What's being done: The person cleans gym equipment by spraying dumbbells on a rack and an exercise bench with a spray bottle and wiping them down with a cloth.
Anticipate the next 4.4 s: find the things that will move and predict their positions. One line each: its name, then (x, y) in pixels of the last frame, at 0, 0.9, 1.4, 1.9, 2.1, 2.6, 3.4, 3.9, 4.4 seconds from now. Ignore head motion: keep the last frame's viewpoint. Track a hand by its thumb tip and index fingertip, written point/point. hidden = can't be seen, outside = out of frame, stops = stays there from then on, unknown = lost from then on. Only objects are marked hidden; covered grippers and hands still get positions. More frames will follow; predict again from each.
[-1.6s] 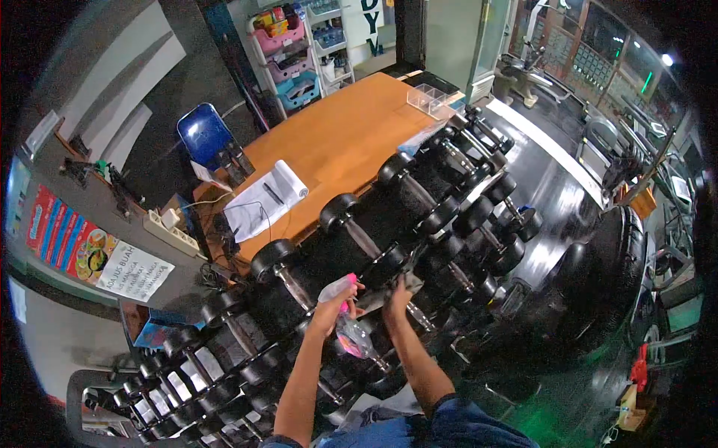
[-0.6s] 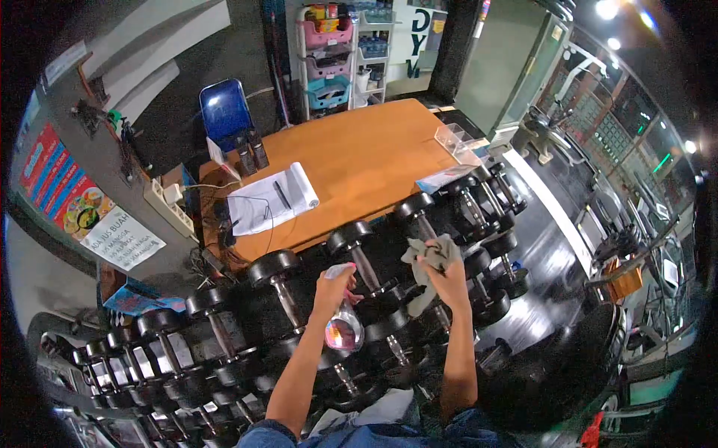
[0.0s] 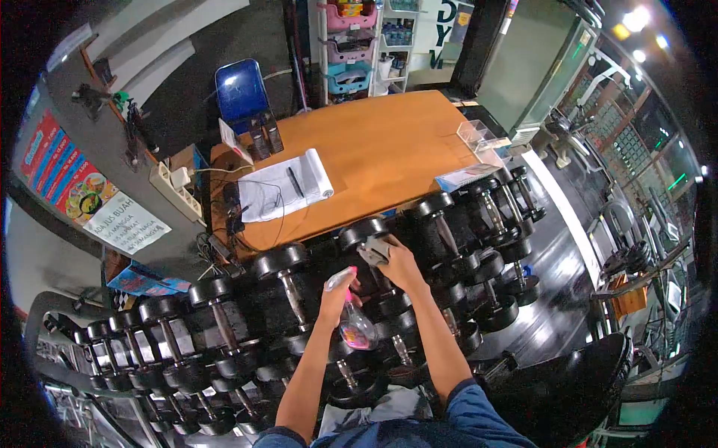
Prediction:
clear spray bottle with pink nozzle: (353, 318) (353, 308) (356, 309) (336, 283) (336, 284) (341, 280) (345, 281) (344, 280) (319, 281)
grey cleaning cloth: (375, 252) (365, 264) (397, 261) (394, 256) (396, 256) (362, 226) (390, 226) (378, 230) (368, 245)
left hand: (353, 273)/(357, 271) (341, 264)/(348, 264) (346, 264)/(352, 273) (347, 232)/(349, 248) (349, 233)/(349, 248) (332, 241)/(335, 237) (348, 242)/(342, 237) (347, 238)/(342, 235) (314, 251)/(312, 252)
right hand: (378, 262)/(378, 246) (376, 268)/(370, 262) (397, 269)/(398, 256) (386, 266)/(391, 250) (388, 263)/(392, 249) (365, 233)/(364, 219) (383, 228)/(384, 219) (378, 236)/(378, 223) (331, 258)/(336, 252)

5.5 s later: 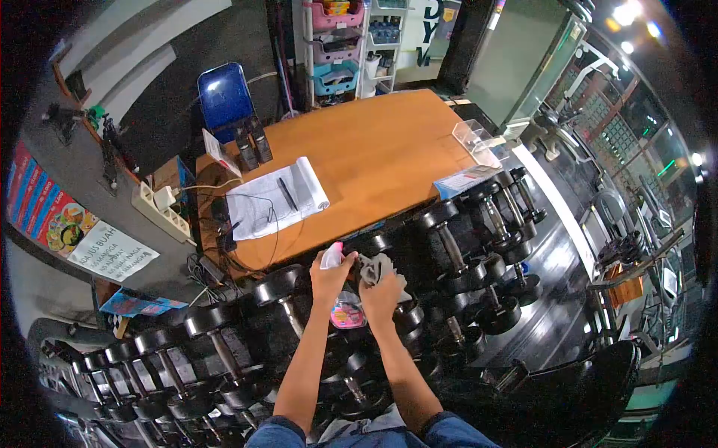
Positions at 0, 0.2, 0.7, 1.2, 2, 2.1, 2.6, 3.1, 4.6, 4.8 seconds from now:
clear spray bottle with pink nozzle: (346, 300) (340, 297) (337, 296) (341, 297) (341, 389) (345, 413) outside outside outside outside
grey cleaning cloth: (379, 271) (373, 269) (399, 256) (398, 256) (410, 353) (419, 377) (423, 438) outside (578, 445) (609, 433)
left hand: (355, 253)/(343, 259) (355, 252)/(341, 259) (358, 251)/(344, 251) (357, 251)/(343, 249) (360, 354)/(355, 354) (368, 383)/(364, 379) outside outside outside (554, 447)/outside
right hand: (366, 275)/(377, 265) (373, 275)/(370, 261) (397, 253)/(403, 251) (386, 261)/(399, 256) (432, 337)/(426, 326) (431, 374)/(427, 363) (436, 438)/(432, 419) outside (572, 442)/outside (603, 430)/(620, 432)

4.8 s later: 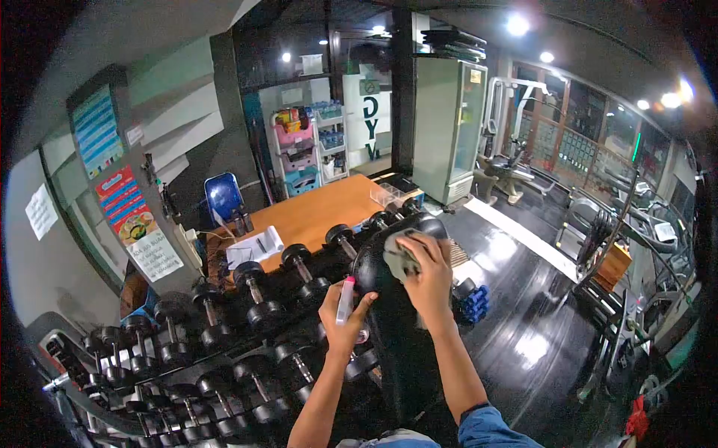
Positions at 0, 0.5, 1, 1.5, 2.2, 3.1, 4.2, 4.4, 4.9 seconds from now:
clear spray bottle with pink nozzle: (349, 315) (348, 317) (349, 317) (363, 290) (364, 282) (361, 285) (354, 306) (349, 320) (344, 334)
grey cleaning cloth: (404, 256) (393, 260) (387, 261) (400, 247) (440, 244) (448, 237) (400, 287) (423, 268) (389, 271)
left hand: (373, 295)/(353, 289) (371, 296)/(351, 294) (370, 295)/(352, 300) (387, 275)/(365, 254) (389, 269)/(369, 255) (386, 270)/(363, 259) (371, 281)/(358, 262) (369, 292)/(349, 295) (356, 309)/(347, 305)
right hand: (410, 265)/(402, 243) (363, 256)/(353, 251) (396, 262)/(380, 253) (399, 238)/(385, 227) (447, 243)/(436, 225) (446, 224)/(449, 216) (398, 294)/(397, 273) (413, 267)/(417, 247) (382, 276)/(380, 251)

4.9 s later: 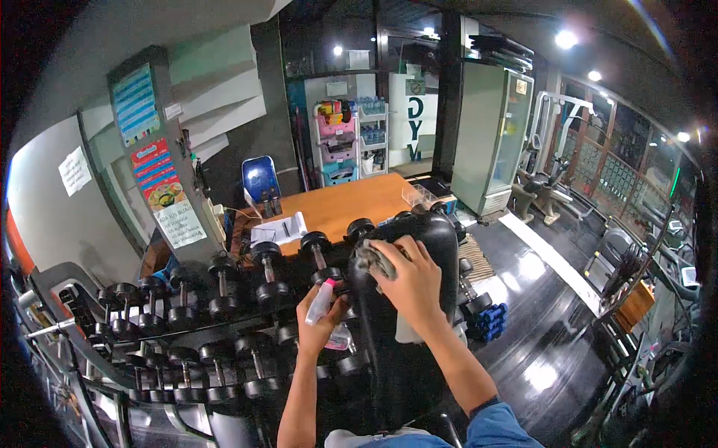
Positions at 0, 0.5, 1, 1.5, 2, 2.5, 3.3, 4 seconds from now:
clear spray bottle with pink nozzle: (331, 323) (302, 321) (298, 321) (310, 322) (317, 318) (338, 301) (347, 316) (382, 342)
grey cleaning cloth: (383, 267) (346, 257) (353, 269) (375, 273) (404, 268) (398, 298) (398, 320) (434, 278)
left hand: (347, 300)/(339, 295) (311, 291)/(314, 288) (310, 297)/(314, 297) (323, 303)/(329, 300) (333, 299)/(339, 295) (367, 292)/(349, 292) (365, 293)/(352, 299) (391, 304)/(388, 303)
right hand: (377, 270)/(376, 244) (348, 264)/(353, 249) (352, 267)/(351, 250) (377, 279)/(371, 254) (398, 267)/(398, 242) (393, 296)/(389, 274) (402, 320)/(390, 308) (429, 278)/(434, 257)

